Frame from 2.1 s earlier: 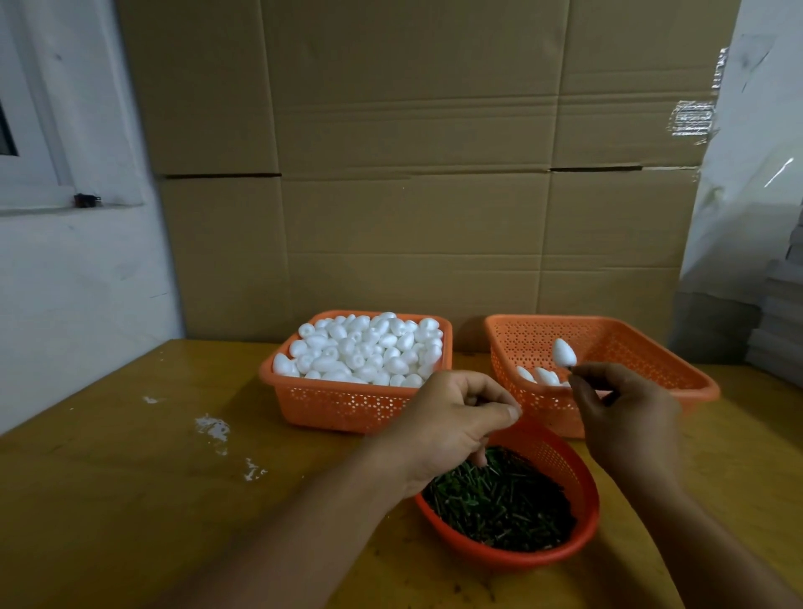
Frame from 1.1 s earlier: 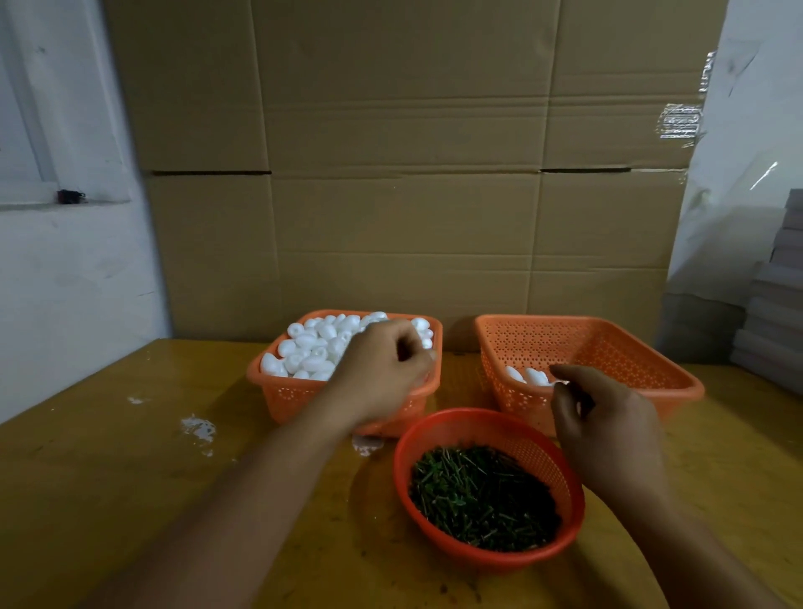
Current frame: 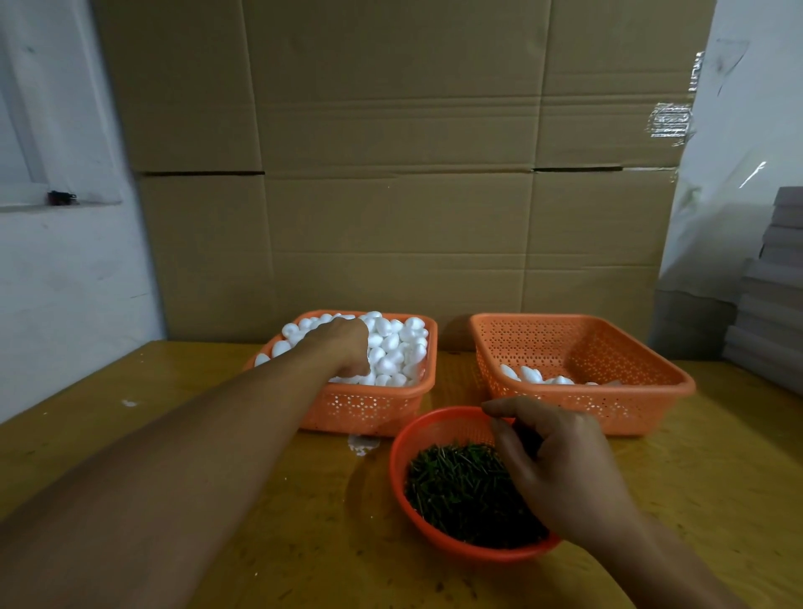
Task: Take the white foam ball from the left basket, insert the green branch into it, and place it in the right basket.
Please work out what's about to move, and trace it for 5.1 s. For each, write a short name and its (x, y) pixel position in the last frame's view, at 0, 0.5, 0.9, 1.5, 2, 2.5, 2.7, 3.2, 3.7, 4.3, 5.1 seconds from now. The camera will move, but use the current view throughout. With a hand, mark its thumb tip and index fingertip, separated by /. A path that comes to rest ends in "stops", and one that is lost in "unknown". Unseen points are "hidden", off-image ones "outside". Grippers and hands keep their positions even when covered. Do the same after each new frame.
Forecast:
white foam ball: hidden hidden hidden (393, 328) (439, 371) (469, 386) (467, 395) (454, 396) (448, 379) stops
left hand: (364, 366)/(362, 335) (365, 358)/(363, 338) (373, 356)/(371, 315) (389, 333)/(394, 327) (440, 370)/(463, 353) (477, 391)/(485, 394) (481, 389)/(479, 404) (463, 382)/(457, 386) (451, 359)/(461, 381) (453, 359)/(466, 386) (452, 341)/(456, 395)
right hand: (494, 424)/(479, 405) (493, 423)/(478, 405) (491, 423)/(476, 409) (486, 429)/(474, 415) (452, 475)/(493, 482) (455, 495)/(467, 483) (449, 490)/(467, 490) (457, 506)/(452, 502) (448, 514)/(456, 503) (464, 485)/(456, 488) (470, 417)/(452, 406)

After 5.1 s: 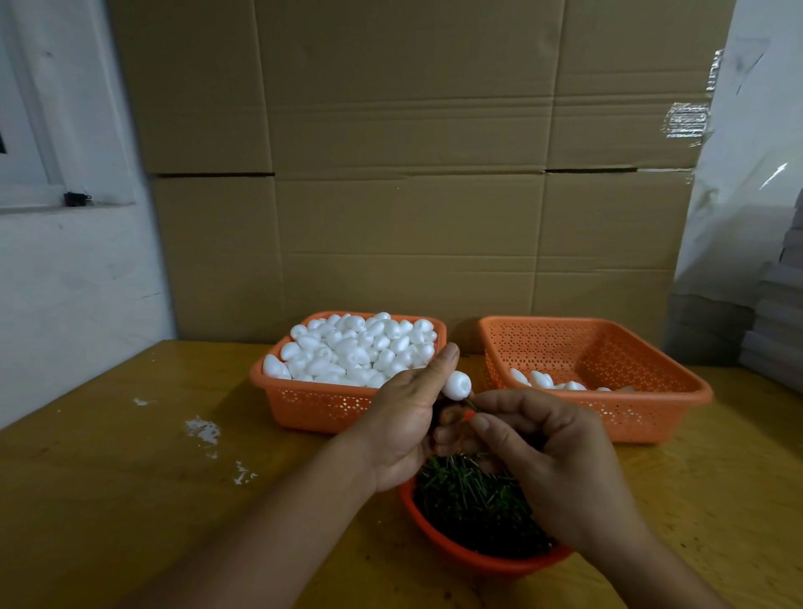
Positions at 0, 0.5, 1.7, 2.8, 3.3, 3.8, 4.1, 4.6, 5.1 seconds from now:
white foam ball: (457, 385) (462, 394) (470, 408) (487, 376) (489, 373) (487, 369) (490, 368) (493, 363) (540, 345)
left hand: (462, 346)/(466, 401) (472, 352)/(464, 411) (490, 367)/(473, 421) (496, 378)/(505, 398) (499, 375)/(504, 395) (498, 372)/(505, 393) (509, 374)/(505, 393) (504, 367)/(505, 398) (526, 419)/(520, 428)
right hand: (481, 424)/(463, 412) (482, 423)/(469, 409) (475, 426)/(477, 427) (497, 408)/(490, 412) (498, 408)/(492, 408) (503, 407)/(492, 404) (502, 405)/(489, 402) (505, 400)/(497, 403) (552, 357)/(548, 365)

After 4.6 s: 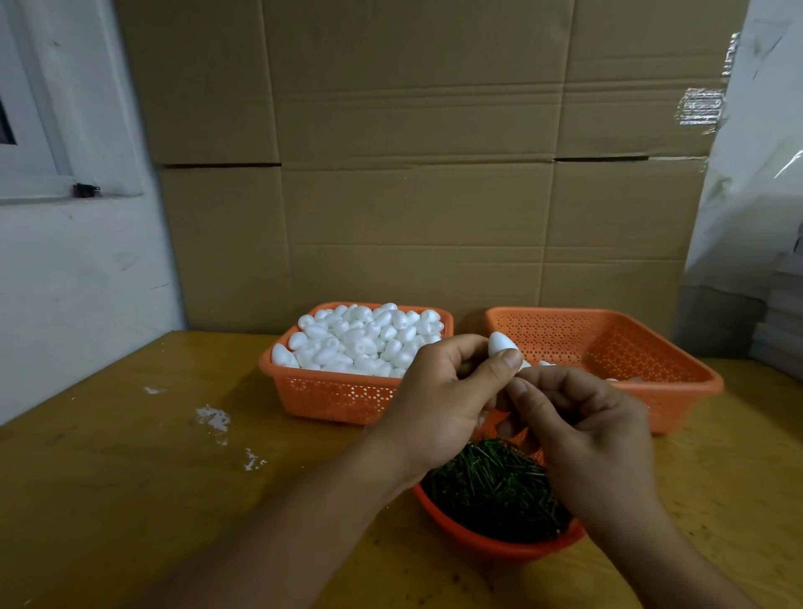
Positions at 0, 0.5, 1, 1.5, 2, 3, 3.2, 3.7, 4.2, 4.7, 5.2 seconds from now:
white foam ball: (503, 349) (549, 334) (554, 355) (559, 357) (566, 361) stops
white foam ball: hidden hidden hidden hidden hidden hidden hidden hidden hidden (413, 321) (446, 354)
left hand: (514, 354)/(514, 384) (535, 406)/(529, 415) (549, 425)/(540, 435) (549, 428)/(533, 444) (541, 416)/(507, 465) (416, 361)/(403, 366) (415, 367)/(404, 363) (414, 377)/(415, 369) (416, 366)/(406, 368) (419, 322)/(401, 321) (441, 347)/(443, 340)
right hand: (514, 387)/(506, 390) (560, 346)/(556, 354) (544, 356)/(578, 386) (576, 351)/(574, 380) (527, 377)/(526, 402) (473, 455)/(493, 477) (473, 455)/(490, 477) (472, 454)/(481, 466) (473, 455)/(482, 468) (471, 459)/(480, 471) (471, 454)/(489, 473)

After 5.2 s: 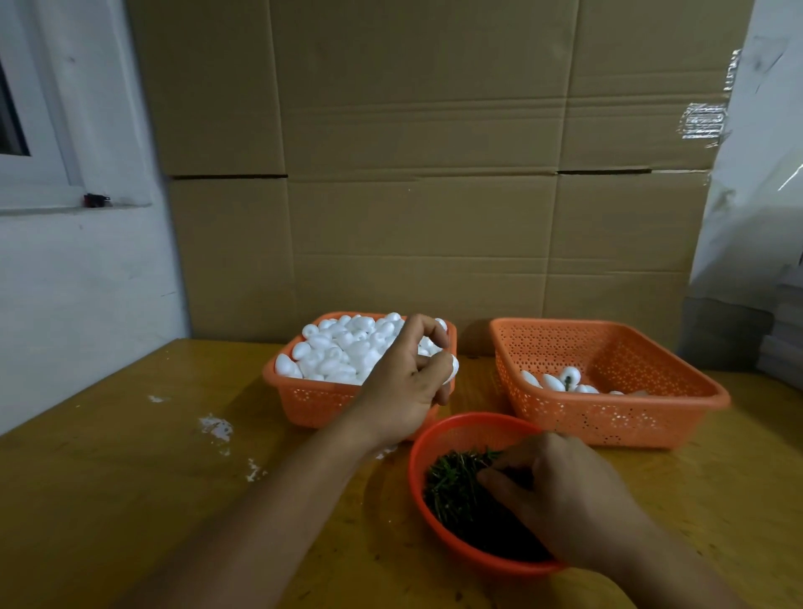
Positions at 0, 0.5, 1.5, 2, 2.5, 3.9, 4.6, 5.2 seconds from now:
white foam ball: (449, 367) (488, 382) (491, 385) (488, 382) (474, 369) (491, 375) (496, 382) (503, 385)
short green stem: hidden hidden hidden hidden (507, 419) (508, 382) (509, 396) hidden
left hand: (445, 360)/(446, 352) (491, 399)/(498, 376) (495, 373)/(502, 395) (490, 368)/(500, 388) (483, 344)/(488, 384) (495, 345)/(509, 391) (507, 360)/(508, 395) (516, 375)/(514, 401)
right hand: (474, 468)/(493, 487) (475, 516)/(487, 506) (501, 505)/(487, 496) (488, 489)/(476, 462) (516, 413)/(521, 368) (526, 393)/(543, 385) (515, 414)/(513, 371) (514, 414)/(503, 374)

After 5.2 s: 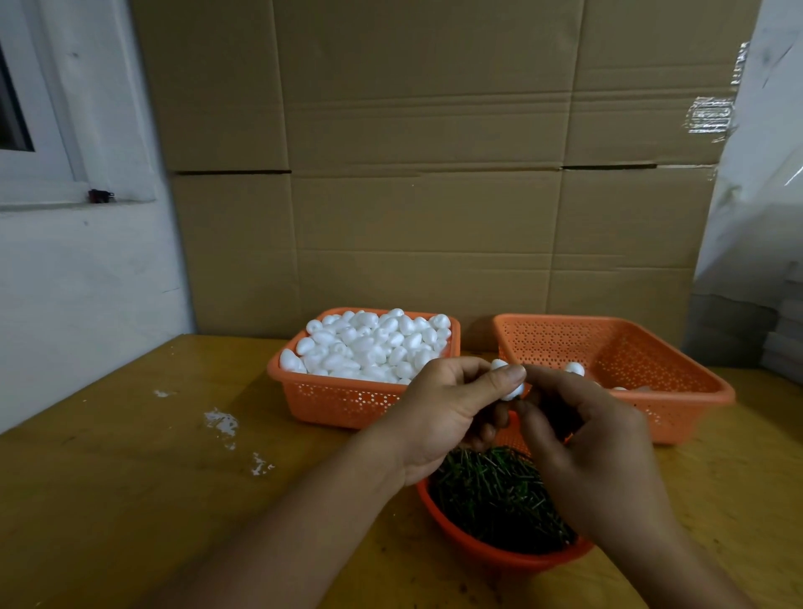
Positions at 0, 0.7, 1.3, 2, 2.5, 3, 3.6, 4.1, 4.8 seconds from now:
white foam ball: (508, 380) (508, 365) (514, 360) (515, 356) (537, 338) (536, 344) (562, 367) hidden hidden
left hand: (521, 371)/(519, 396) (522, 356)/(523, 389) (526, 353)/(524, 388) (529, 353)/(517, 386) (542, 355)/(550, 362) (535, 369)/(532, 366) (559, 448)/(514, 460) (558, 422)/(510, 460) (413, 343)/(422, 337)
right hand: (519, 409)/(508, 369) (515, 398)/(512, 407) (516, 391)/(513, 406) (519, 390)/(513, 403) (549, 377)/(526, 378) (541, 377)/(534, 382) (558, 362)/(584, 391) (572, 361)/(582, 390) (513, 468)/(505, 471)

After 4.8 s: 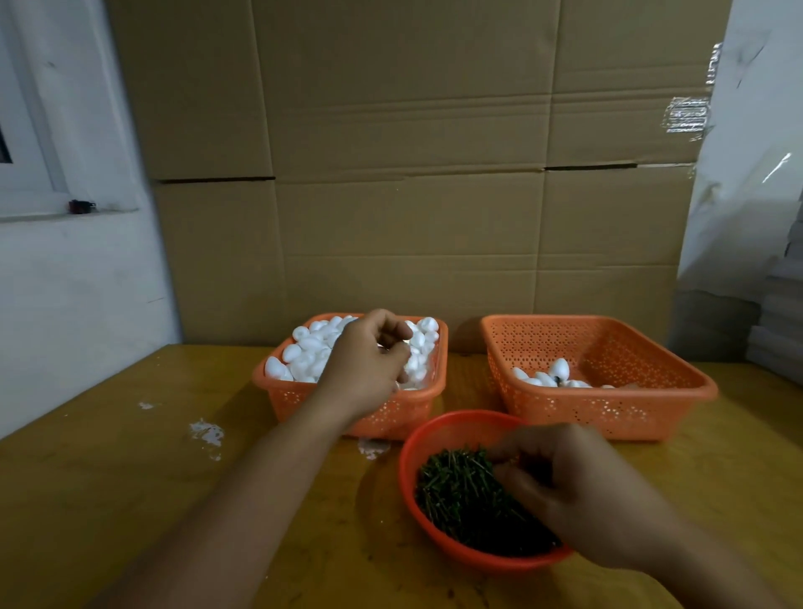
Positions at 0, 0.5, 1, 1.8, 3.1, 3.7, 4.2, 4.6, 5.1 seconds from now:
white foam ball: hidden hidden hidden (438, 359) (482, 405) (474, 393) (466, 382) (475, 381) (480, 384)
short green stem: hidden hidden hidden hidden hidden (494, 439) (493, 415) (502, 393) (497, 390)
left hand: (397, 347)/(406, 341) (409, 372)/(429, 349) (416, 354)/(426, 352) (445, 358)/(454, 376) (492, 389)/(489, 417) (483, 372)/(483, 402) (472, 354)/(483, 397) (482, 348)/(482, 392) (489, 355)/(487, 399)
right hand: (498, 470)/(490, 474) (496, 472)/(482, 466) (497, 468)/(479, 450) (493, 471)/(528, 483) (484, 471)/(503, 474) (501, 446)/(486, 437) (504, 415)/(517, 418) (509, 404)/(515, 402) (505, 408)/(507, 402)

